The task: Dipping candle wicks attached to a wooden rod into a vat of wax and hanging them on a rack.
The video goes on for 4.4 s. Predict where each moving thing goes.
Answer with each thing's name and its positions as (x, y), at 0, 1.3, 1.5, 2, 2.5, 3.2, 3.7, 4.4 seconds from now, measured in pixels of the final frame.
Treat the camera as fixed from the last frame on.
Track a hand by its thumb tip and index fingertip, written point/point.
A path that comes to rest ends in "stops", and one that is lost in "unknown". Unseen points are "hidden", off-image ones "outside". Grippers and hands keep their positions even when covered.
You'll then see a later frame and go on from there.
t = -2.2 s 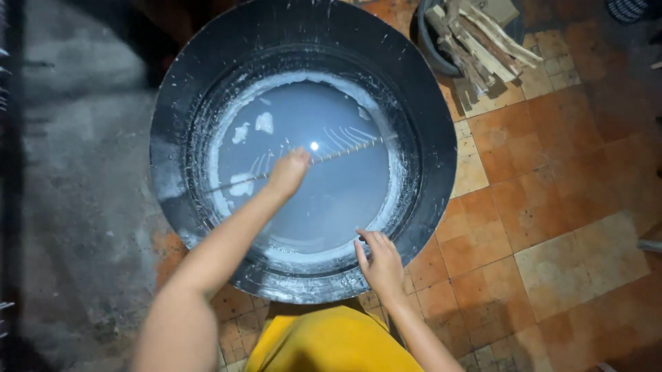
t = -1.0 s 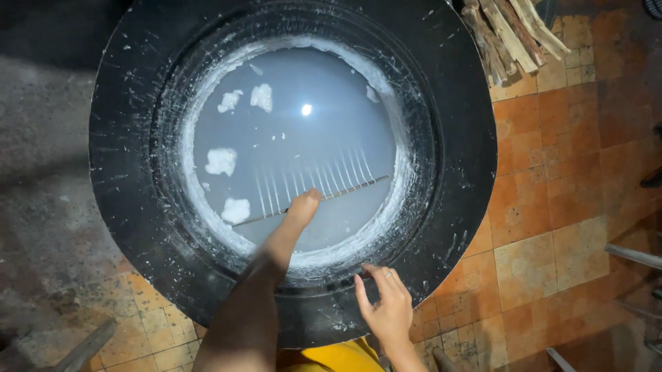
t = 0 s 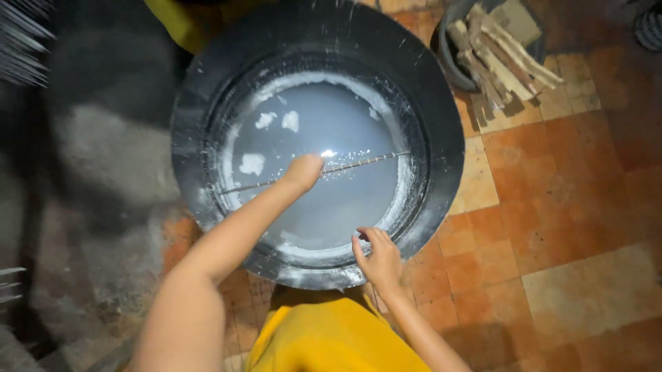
wooden rod with hanging candle wicks: (316, 174) (307, 266) (280, 265) (254, 257) (314, 219) (328, 193) (333, 204) (325, 195)
left hand: (319, 176)/(317, 170) (333, 268)/(329, 249) (329, 272)/(328, 246) (287, 257)/(286, 238) (313, 219)/(306, 217) (326, 195)/(327, 192) (321, 210)/(329, 205) (319, 198)/(320, 194)
right hand: (355, 238)/(356, 233) (409, 283)/(406, 272) (384, 285)/(381, 271) (352, 286)/(341, 269) (387, 221)/(380, 208) (379, 230)/(375, 214) (375, 221)/(377, 209) (377, 222)/(377, 210)

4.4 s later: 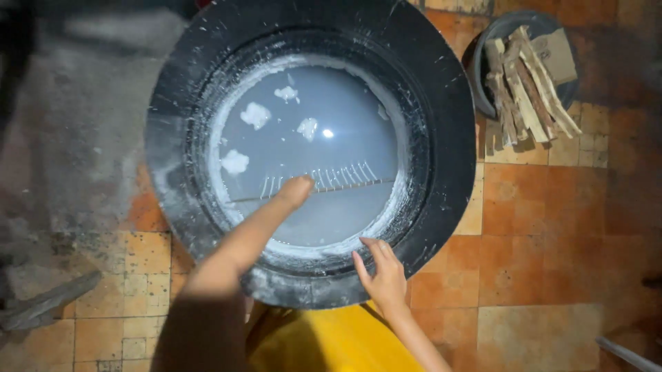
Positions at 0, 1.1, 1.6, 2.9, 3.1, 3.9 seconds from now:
wooden rod with hanging candle wicks: (312, 191) (295, 232) (307, 254) (307, 262) (319, 261) (315, 254)
left hand: (305, 193)/(307, 189) (309, 243)/(294, 231) (265, 274)/(265, 248) (292, 277)/(288, 251) (266, 270)/(267, 243) (337, 261)/(328, 236)
right hand: (356, 254)/(359, 240) (429, 244)/(432, 232) (453, 269)/(454, 251) (453, 280)/(451, 265) (458, 282)/(458, 264) (450, 289)/(447, 277)

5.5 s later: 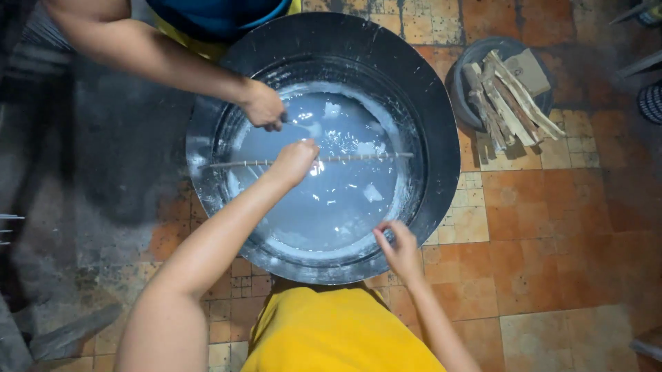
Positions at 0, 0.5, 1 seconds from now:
wooden rod with hanging candle wicks: (308, 160) (312, 181) (319, 200)
left hand: (313, 163)/(311, 159) (310, 181)/(311, 180) (313, 201)/(318, 199)
right hand: (372, 233)/(373, 232) (366, 222)/(368, 219) (370, 221)/(369, 219)

